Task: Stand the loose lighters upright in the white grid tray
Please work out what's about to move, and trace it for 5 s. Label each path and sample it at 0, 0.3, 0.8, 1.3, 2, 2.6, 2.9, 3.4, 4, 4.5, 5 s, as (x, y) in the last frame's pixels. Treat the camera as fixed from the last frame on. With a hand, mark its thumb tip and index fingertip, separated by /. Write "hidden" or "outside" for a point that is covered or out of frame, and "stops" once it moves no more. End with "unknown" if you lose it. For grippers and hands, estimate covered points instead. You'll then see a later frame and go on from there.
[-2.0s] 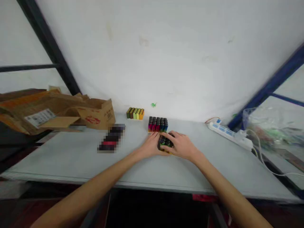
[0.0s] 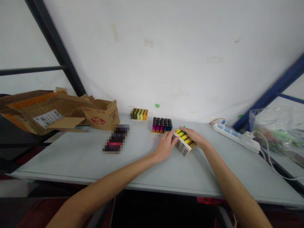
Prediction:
white grid tray (first): (181, 146) (182, 147) (182, 144) (191, 141) (190, 139) (193, 134) (197, 132) (193, 136) (191, 137) (185, 138) (184, 141)
bunch of yellow, green and blue lighters: (186, 139) (187, 140) (187, 140) (194, 138) (194, 138) (199, 142) (192, 144) (197, 150) (197, 150) (194, 144) (192, 141)
left hand: (177, 137)/(178, 131) (183, 141)/(181, 131) (190, 156)/(184, 134) (199, 152)/(191, 133) (199, 149)/(190, 129) (199, 143)/(191, 122) (200, 140)/(195, 121) (195, 144)/(195, 127) (194, 145)/(192, 128) (190, 148)/(187, 131) (189, 148)/(186, 133)
right hand: (178, 128)/(179, 134) (180, 128)/(180, 133) (182, 129)/(182, 134) (188, 129)/(186, 128) (188, 129)/(185, 130) (192, 128)/(187, 128) (194, 129)/(190, 126) (194, 129)/(189, 128) (192, 127)/(187, 128) (191, 128)/(186, 126) (191, 130)/(185, 128)

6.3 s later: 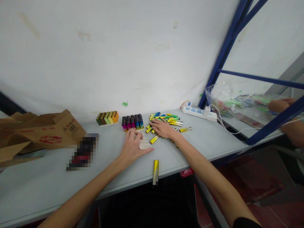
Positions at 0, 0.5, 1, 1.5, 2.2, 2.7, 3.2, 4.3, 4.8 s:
white grid tray (first): (144, 144) (135, 138) (135, 138) (135, 138) (139, 149) (128, 125) stops
white grid tray (second): (133, 130) (133, 130) (133, 130) (134, 131) (133, 135) (129, 150) (130, 155) (150, 133) (150, 132)
bunch of yellow, green and blue lighters: (167, 125) (165, 127) (165, 127) (160, 127) (176, 127) stops
bunch of pink, red and blue lighters: (133, 122) (133, 122) (133, 122) (133, 123) (132, 126) (128, 141) (132, 143) (156, 128) (157, 128)
left hand: (152, 148)/(144, 139) (134, 149)/(134, 140) (129, 135)/(128, 130) (134, 132)/(130, 116) (133, 136)/(127, 125) (128, 155)/(123, 136) (125, 156)/(122, 134) (150, 119)/(148, 126) (156, 143)/(150, 119)
right hand: (153, 128)/(149, 125) (146, 169)/(143, 158) (164, 156)/(155, 150) (162, 145)/(160, 135) (142, 157)/(144, 147) (131, 130)/(130, 119) (146, 139)/(143, 137) (155, 123)/(155, 121) (155, 122)/(152, 116)

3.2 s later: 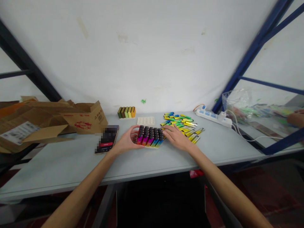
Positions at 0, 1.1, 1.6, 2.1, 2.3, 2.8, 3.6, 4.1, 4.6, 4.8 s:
white grid tray (second): (149, 146) (165, 130) (166, 129) stops
bunch of pink, red and blue lighters: (150, 136) (171, 126) (172, 126) (174, 126) (174, 125) (173, 126) (174, 126) (178, 126) stops
left hand: (145, 147)/(141, 127) (167, 117)/(164, 123) (171, 139)/(167, 117) (173, 135)/(170, 117) (173, 135)/(170, 117) (172, 136)/(168, 118) (172, 135)/(168, 117) (173, 136)/(169, 117) (171, 135)/(168, 118) (170, 134)/(167, 117)
right hand: (164, 134)/(160, 132) (171, 120)/(170, 119) (172, 120)/(168, 114) (174, 118)/(170, 116) (176, 118)/(172, 116) (178, 117)/(174, 118) (174, 120)/(171, 116) (169, 123)/(164, 117) (173, 122)/(170, 120) (175, 121)/(171, 119)

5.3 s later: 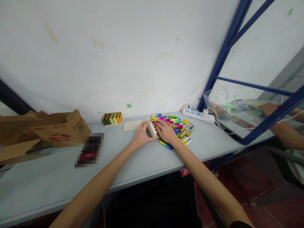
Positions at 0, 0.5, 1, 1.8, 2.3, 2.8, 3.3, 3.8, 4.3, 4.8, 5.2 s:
white grid tray (first): (133, 126) (133, 126) (133, 126) (133, 126) (133, 126) (133, 126) (133, 126) (133, 126) (136, 126) (134, 133) hidden
white grid tray (second): (152, 129) (150, 129) (151, 130) (150, 130) (147, 129) (143, 128) (130, 138) (132, 123) (135, 125) (131, 130) (133, 129)
left hand: (157, 137)/(153, 120) (155, 138)/(152, 120) (157, 139)/(154, 120) (155, 138)/(152, 122) (153, 137)/(149, 120) (150, 137)/(145, 121) (136, 144)/(129, 133) (130, 126)/(131, 120) (136, 131)/(134, 126) (132, 133)/(127, 129) (135, 133)/(130, 129)
right hand: (156, 127)/(154, 124) (154, 130)/(151, 126) (153, 130)/(150, 125) (153, 130)/(150, 128) (152, 131)/(149, 127) (152, 133)/(148, 129) (153, 130)/(150, 128) (156, 125)/(153, 123) (158, 125)/(155, 122) (158, 125)/(155, 123) (159, 126)/(156, 125)

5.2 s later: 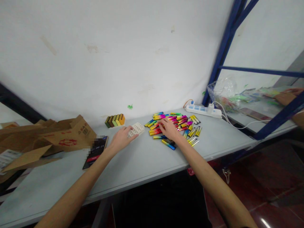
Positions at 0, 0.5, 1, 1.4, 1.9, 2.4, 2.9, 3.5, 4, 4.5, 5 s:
white grid tray (second): (135, 130) (136, 130) (139, 136) (141, 136) (143, 135) (142, 136) (141, 136) (141, 136) (141, 136) (139, 136) (135, 138)
red and gold lighter: hidden hidden hidden (162, 130) (152, 114) (156, 113) (154, 120) (154, 122) (146, 122) (131, 127) (132, 129)
left hand: (138, 134)/(133, 130) (138, 135)/(133, 132) (139, 144)/(137, 133) (141, 144)/(141, 132) (143, 143)/(141, 132) (142, 146)/(138, 129) (141, 145)/(136, 137) (140, 145)/(136, 137) (136, 147)/(134, 137) (137, 146)/(135, 134) (136, 146)/(136, 134)
right hand: (160, 125)/(157, 124) (160, 125)/(157, 125) (160, 124)/(159, 124) (159, 133)/(159, 132) (152, 117)/(153, 116) (154, 110)/(156, 110) (147, 117)/(154, 124) (153, 112)/(155, 123) (143, 119)/(141, 119) (125, 128)/(133, 129) (126, 130)/(133, 131)

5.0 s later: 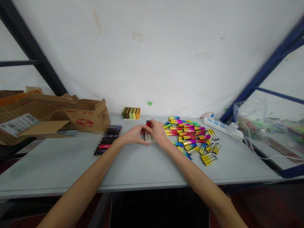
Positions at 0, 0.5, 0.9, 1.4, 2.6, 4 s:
white grid tray (second): (149, 136) (156, 134) (155, 133) (156, 133) (157, 133) hidden
red and gold lighter: hidden hidden (172, 131) (176, 118) (168, 125) (150, 129)
right hand: (142, 125)/(148, 127) (159, 126)/(159, 124) (173, 135)/(172, 134) (174, 119)/(176, 121) (168, 117)/(167, 128) (149, 129)/(150, 125)

